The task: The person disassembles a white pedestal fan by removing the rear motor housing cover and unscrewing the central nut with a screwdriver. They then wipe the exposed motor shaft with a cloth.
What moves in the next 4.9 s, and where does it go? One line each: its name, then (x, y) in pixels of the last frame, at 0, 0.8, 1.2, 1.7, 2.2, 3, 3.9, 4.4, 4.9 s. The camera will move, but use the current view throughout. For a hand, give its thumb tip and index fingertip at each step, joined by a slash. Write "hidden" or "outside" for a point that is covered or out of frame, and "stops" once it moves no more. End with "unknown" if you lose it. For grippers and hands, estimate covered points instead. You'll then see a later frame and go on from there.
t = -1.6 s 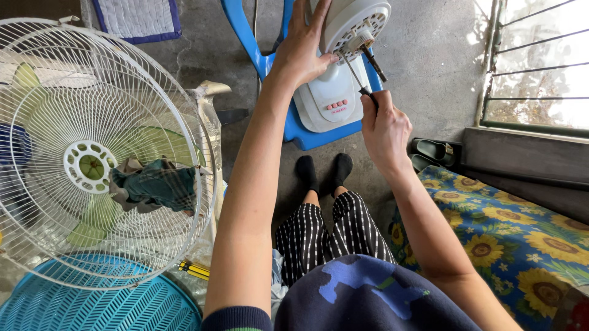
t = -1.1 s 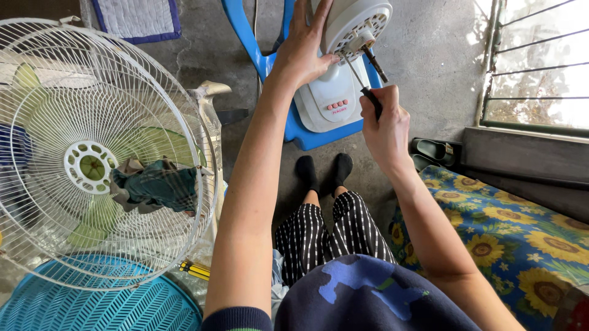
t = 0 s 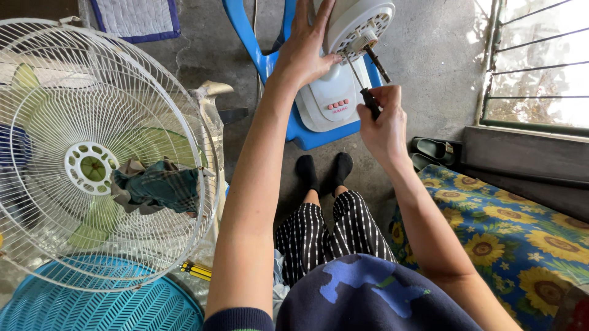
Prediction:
right hand: (366, 99)/(377, 90) (366, 101)/(377, 93) (373, 93)/(365, 101) (371, 99)/(376, 97) (367, 99)/(375, 93) (369, 94)/(374, 92) (369, 94)/(374, 90) (364, 93)/(363, 92) (363, 89)/(354, 98)

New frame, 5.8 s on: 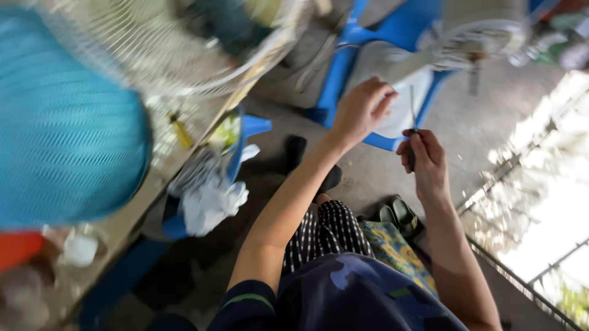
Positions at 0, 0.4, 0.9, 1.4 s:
black-handled screwdriver: (414, 131) (307, 138) (313, 144) (396, 151)
left hand: (392, 97)/(389, 94) (191, 105)/(182, 102) (214, 106)/(209, 104) (366, 151)/(371, 151)
right hand: (413, 137)/(403, 136) (310, 144)/(307, 144) (313, 152)/(316, 139) (381, 160)/(386, 149)

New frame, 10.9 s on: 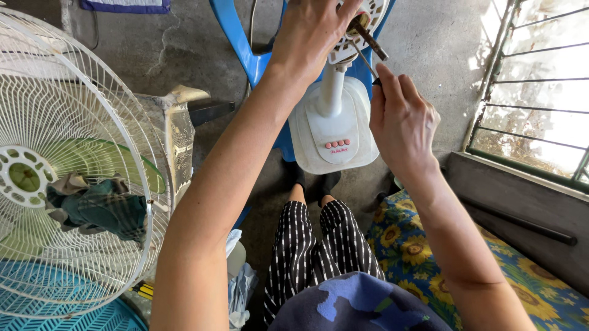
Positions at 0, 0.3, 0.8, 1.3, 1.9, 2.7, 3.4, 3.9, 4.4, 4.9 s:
black-handled screwdriver: (376, 79) (375, 84) (367, 88) (360, 98) (366, 99) (365, 106) (363, 104) (361, 99) (359, 100) (366, 106)
white pedestal fan body: hidden (330, 83) (322, 86) (321, 93) (330, 99) (329, 104) (326, 104) (326, 100) (324, 104) (325, 105)
right hand: (381, 87)/(383, 70) (372, 94)/(384, 76) (369, 94)/(373, 86) (362, 103)/(367, 98) (367, 105)/(375, 100) (362, 106)/(369, 100) (362, 108)/(371, 99) (363, 96)/(364, 106) (358, 109)/(363, 106) (363, 106)/(370, 100)

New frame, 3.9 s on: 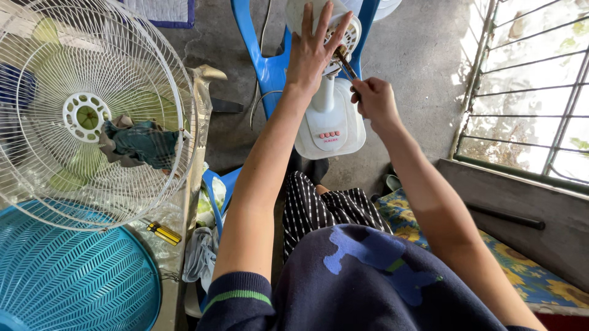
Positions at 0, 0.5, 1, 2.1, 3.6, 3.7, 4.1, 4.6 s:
left hand: (320, 47)/(351, 13) (321, 44)/(352, 11) (314, 51)/(353, 15) (322, 49)/(355, 14) (313, 58)/(350, 17) (314, 56)/(350, 16) (310, 60)/(347, 17) (319, 50)/(349, 16)

